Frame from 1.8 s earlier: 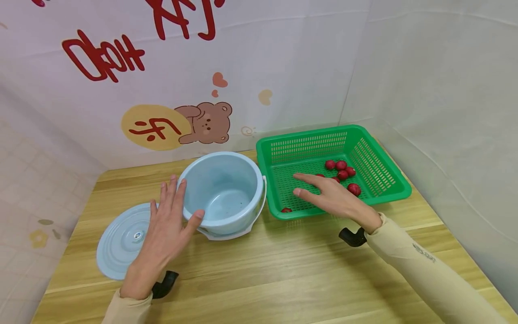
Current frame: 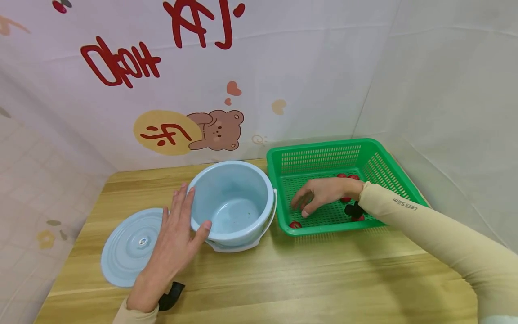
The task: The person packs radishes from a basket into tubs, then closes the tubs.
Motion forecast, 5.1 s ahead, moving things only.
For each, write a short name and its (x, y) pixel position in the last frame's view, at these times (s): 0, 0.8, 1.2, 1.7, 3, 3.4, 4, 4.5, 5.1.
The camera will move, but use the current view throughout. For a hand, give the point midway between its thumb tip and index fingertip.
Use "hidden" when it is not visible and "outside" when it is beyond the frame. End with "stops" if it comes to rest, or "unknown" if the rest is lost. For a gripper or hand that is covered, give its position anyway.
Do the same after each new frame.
small red radish: (295, 225) (294, 224) (297, 216) (294, 213) (305, 183) (302, 179) (291, 185) (266, 192) (244, 196)
right hand: (298, 212) (296, 223) (295, 213) (295, 216) (305, 184) (303, 181) (292, 189) (266, 197) (241, 201)

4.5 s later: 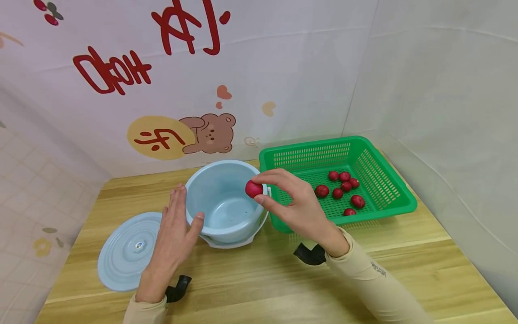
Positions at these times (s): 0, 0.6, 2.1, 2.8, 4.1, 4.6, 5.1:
small red radish: (254, 189) (234, 194) (245, 211) stops
right hand: (255, 195) (232, 199) (266, 204) (309, 182) (333, 159) (328, 170) (324, 180)

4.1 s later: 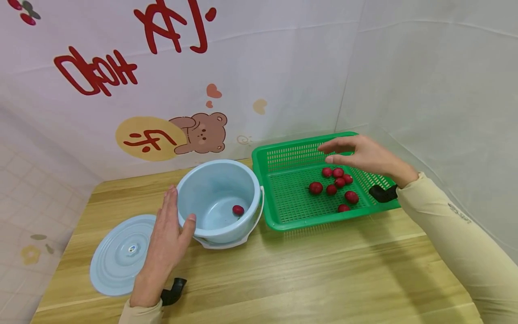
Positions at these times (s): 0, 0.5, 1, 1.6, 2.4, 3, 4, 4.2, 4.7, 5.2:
red radish with green leaves: (316, 188) (316, 188) (316, 188) (315, 189) (315, 188) (314, 184) (314, 163) (312, 162) (299, 169) (281, 180)
right hand: (325, 156) (321, 167) (317, 177) (315, 184) (314, 189) (313, 184) (315, 161) (312, 160) (299, 166) (282, 178)

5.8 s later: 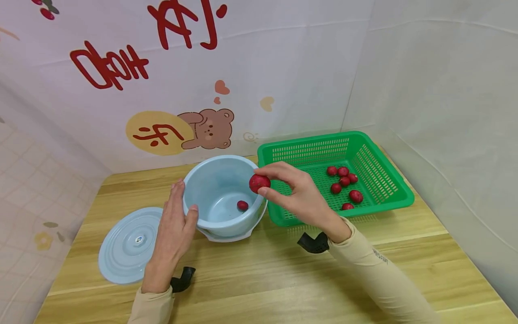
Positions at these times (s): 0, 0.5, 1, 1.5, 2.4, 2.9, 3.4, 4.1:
red radish with green leaves: (260, 184) (238, 190) (230, 193) (232, 194) (233, 210) stops
right hand: (258, 185) (236, 193) (226, 196) (226, 196) (279, 192) (325, 180) (345, 177) (350, 187)

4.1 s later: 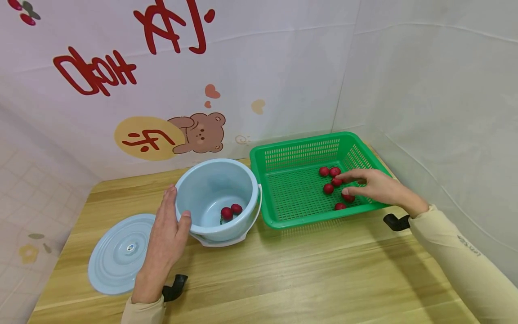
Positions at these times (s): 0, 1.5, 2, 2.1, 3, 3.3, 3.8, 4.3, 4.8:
round red radish: (348, 197) (347, 194) (346, 186) (347, 185) (338, 180) (323, 179) (293, 180) (257, 190) (235, 196)
right hand: (342, 187) (344, 197) (345, 187) (345, 185) (337, 179) (323, 179) (291, 181) (255, 189) (233, 198)

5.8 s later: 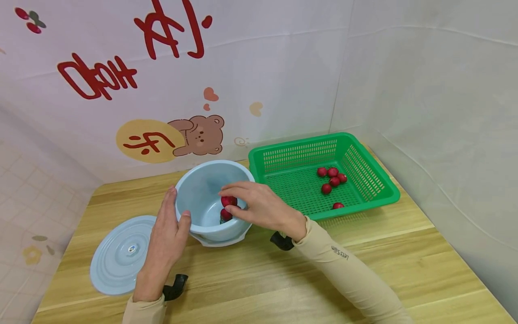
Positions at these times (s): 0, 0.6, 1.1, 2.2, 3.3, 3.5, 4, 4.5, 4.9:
red radish: (338, 206) (338, 206) (338, 206) (338, 206) (338, 206) (338, 206) (336, 205) (338, 201) (340, 195)
right hand: (223, 204) (247, 197) (295, 191) (331, 186) (335, 205) (336, 207) (336, 210) (337, 202) (340, 196)

